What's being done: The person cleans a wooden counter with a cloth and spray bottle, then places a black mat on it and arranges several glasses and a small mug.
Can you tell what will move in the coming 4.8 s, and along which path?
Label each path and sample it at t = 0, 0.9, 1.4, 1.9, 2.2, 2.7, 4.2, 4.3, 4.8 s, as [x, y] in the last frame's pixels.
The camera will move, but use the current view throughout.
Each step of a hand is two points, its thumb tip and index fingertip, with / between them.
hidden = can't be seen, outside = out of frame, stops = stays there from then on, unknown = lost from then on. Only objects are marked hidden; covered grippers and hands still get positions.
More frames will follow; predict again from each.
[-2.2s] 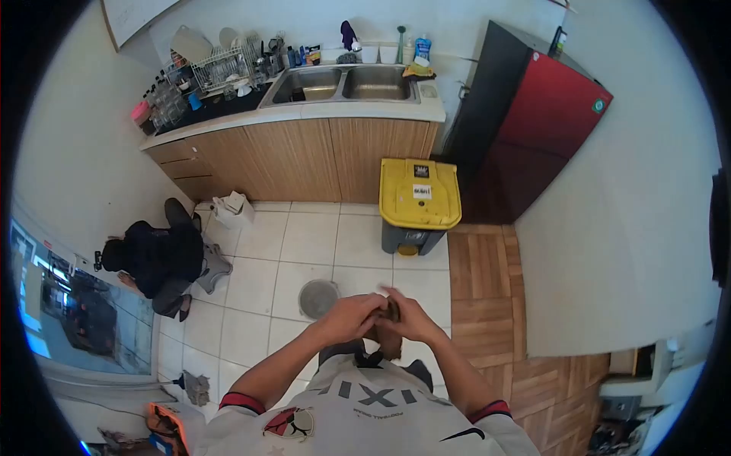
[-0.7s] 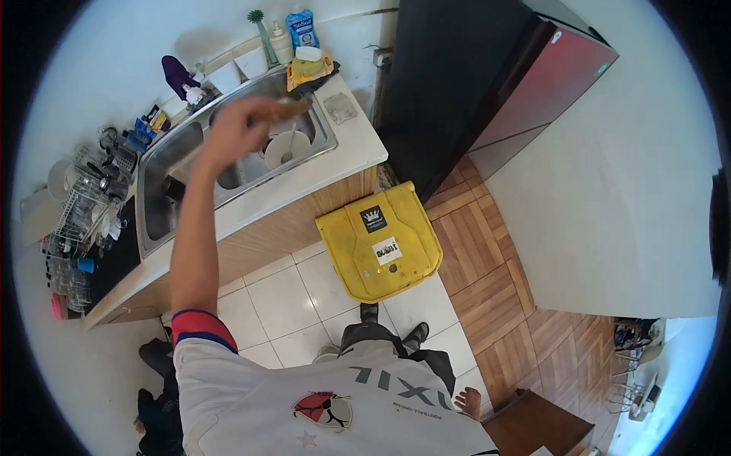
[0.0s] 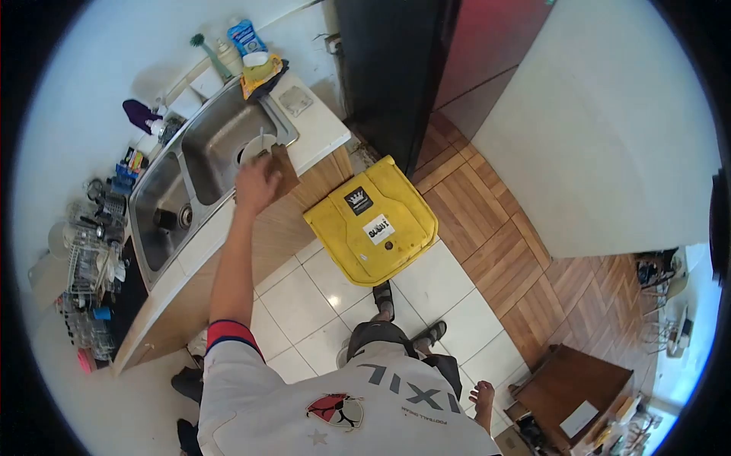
dark gray cloth: hidden hidden [592, 455] [592, 455] [592, 455] [592, 455] [592, 455] [595, 453] [620, 418]
left hand: [279, 179]/[267, 150] outside outside/[501, 452] outside outside outside outside outside outside
right hand: [479, 382]/[479, 380] outside outside outside outside outside outside outside [619, 425]/[625, 419]

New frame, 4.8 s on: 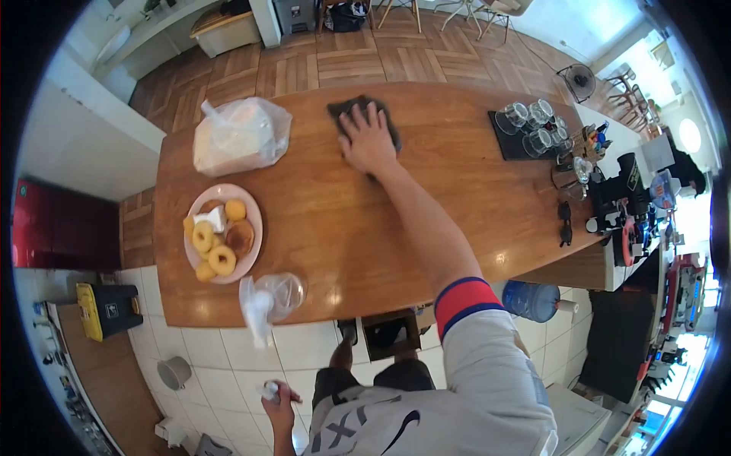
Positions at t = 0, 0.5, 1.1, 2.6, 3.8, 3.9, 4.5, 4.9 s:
dark gray cloth: [365, 125] [452, 111] [488, 196] [369, 220] [494, 223] stops
small white spray bottles: [271, 391] [280, 402] [299, 387] [266, 402] [421, 286] stops
steel gooseneck kettle: [573, 174] [573, 174] [573, 174] [573, 174] [573, 174] [573, 174] [572, 173] [571, 190]
left hand: [284, 386]/[282, 387] [292, 396]/[296, 397] [311, 380]/[306, 372] [280, 390]/[275, 395] [417, 270]/[414, 263] [413, 268]/[408, 261] stops
right hand: [343, 137]/[345, 113] [439, 105]/[457, 94] [480, 209]/[496, 191] [354, 249]/[363, 224] [575, 211]/[585, 209] [582, 201]/[593, 199] [574, 189]/[572, 193] [569, 217]/[567, 218]

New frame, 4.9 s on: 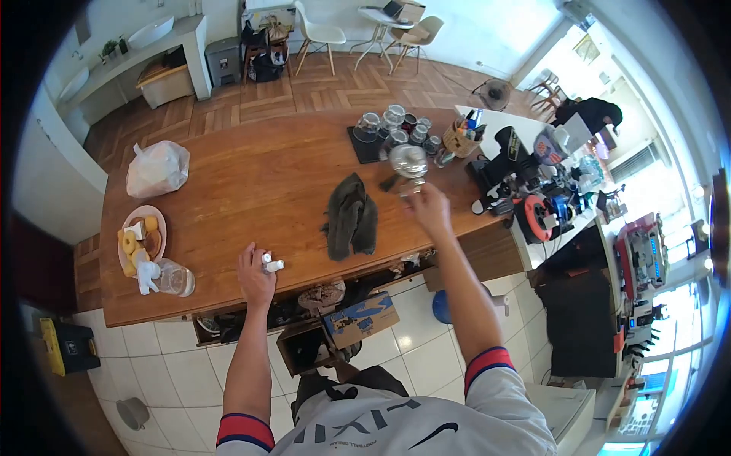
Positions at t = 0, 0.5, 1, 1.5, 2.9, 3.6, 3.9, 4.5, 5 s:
small white spray bottles: [272, 263] [267, 263] [263, 263] [258, 264] [257, 255] [442, 382] [487, 402] outside outside
steel gooseneck kettle: [408, 166] [271, 222] stops
small glass holding packets: [445, 156] [445, 156] [445, 156] [447, 158] [483, 378] outside outside outside outside
left hand: [269, 258]/[263, 252] [265, 264]/[258, 255] [265, 263]/[259, 255] [257, 266]/[253, 250] [268, 254]/[258, 247] [410, 347]/[398, 341] [490, 407]/[489, 399] outside outside
right hand: [411, 190]/[412, 193] [278, 244]/[287, 245] [302, 240]/[311, 232] [441, 160]/[458, 158] [473, 382]/[491, 369] outside outside outside outside

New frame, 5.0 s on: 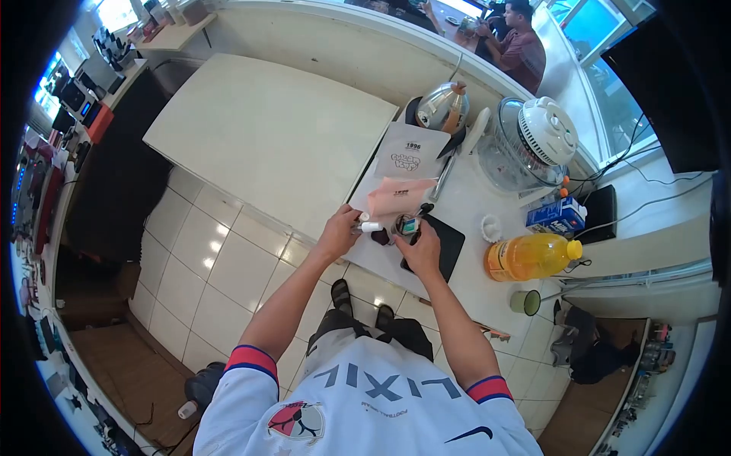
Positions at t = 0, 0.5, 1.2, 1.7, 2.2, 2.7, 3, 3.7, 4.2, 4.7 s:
small white spray bottles: [368, 223] [364, 226] [370, 246] [381, 272] [395, 274] [355, 203] [367, 209] hidden hidden hidden
left hand: [358, 231]/[361, 217] [356, 234]/[358, 217] [361, 250]/[363, 234] [373, 272]/[378, 260] [382, 273]/[389, 256] [364, 216]/[350, 204] [371, 223]/[362, 207] [319, 392]/[322, 394] [403, 446]/[405, 441] outside
right hand: [395, 237]/[411, 221] [394, 237]/[412, 211] [391, 248]/[388, 226] [382, 262]/[387, 258] [392, 262]/[394, 256] [401, 237]/[401, 221] [413, 250]/[421, 228] [358, 354]/[350, 346] outside outside

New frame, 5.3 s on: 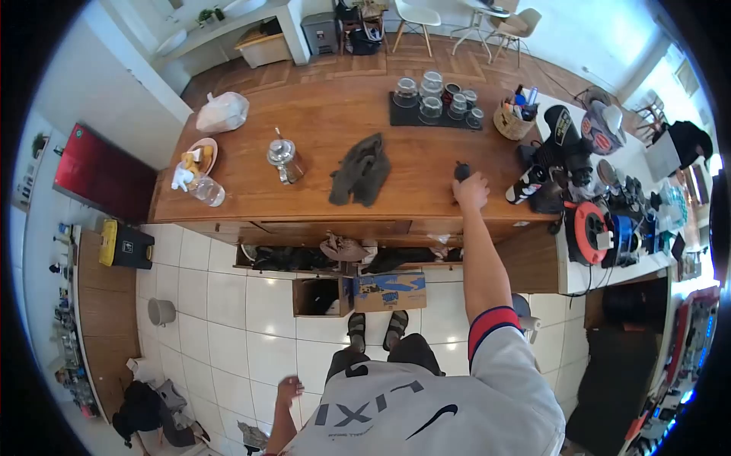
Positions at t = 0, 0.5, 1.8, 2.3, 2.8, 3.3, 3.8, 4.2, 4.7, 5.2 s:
steel gooseneck kettle: [284, 160] [284, 160] hidden outside outside outside outside outside outside outside
black sunglasses: [463, 179] [388, 168] hidden outside outside outside outside stops
left hand: [296, 377]/[297, 376] [275, 337]/[279, 335] unknown
right hand: [458, 181]/[475, 178] [377, 163]/[377, 160] unknown

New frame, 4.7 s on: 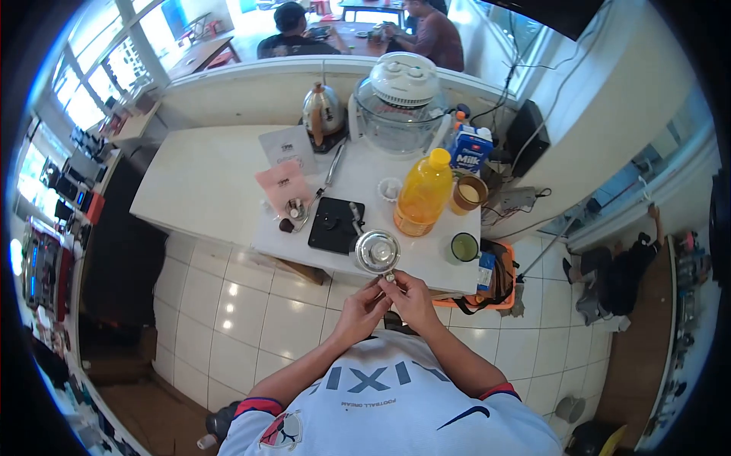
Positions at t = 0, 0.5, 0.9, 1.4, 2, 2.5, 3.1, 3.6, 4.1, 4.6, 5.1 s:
steel gooseneck kettle: [377, 252] [416, 265] [424, 277] [438, 310] [395, 305] [307, 316] [261, 294] [326, 269] [406, 260] [411, 263] [404, 262]
left hand: [389, 296]/[391, 290] [376, 263]/[393, 271] [397, 257]/[428, 261] [413, 279]/[439, 289] [384, 272]/[411, 286] [293, 291]/[320, 299] [237, 295]/[262, 278] [289, 276]/[302, 268] [404, 272]/[406, 240] [413, 267]/[418, 246] [406, 268]/[407, 247]
right hand: [382, 281]/[383, 278] [432, 286]/[438, 289] [440, 304]/[448, 302] [440, 323]/[452, 298] [397, 317]/[407, 292] [308, 331]/[301, 324] [288, 312]/[287, 302] [350, 266]/[346, 277] [416, 279]/[423, 288] [421, 277]/[416, 272] [416, 277]/[416, 269]

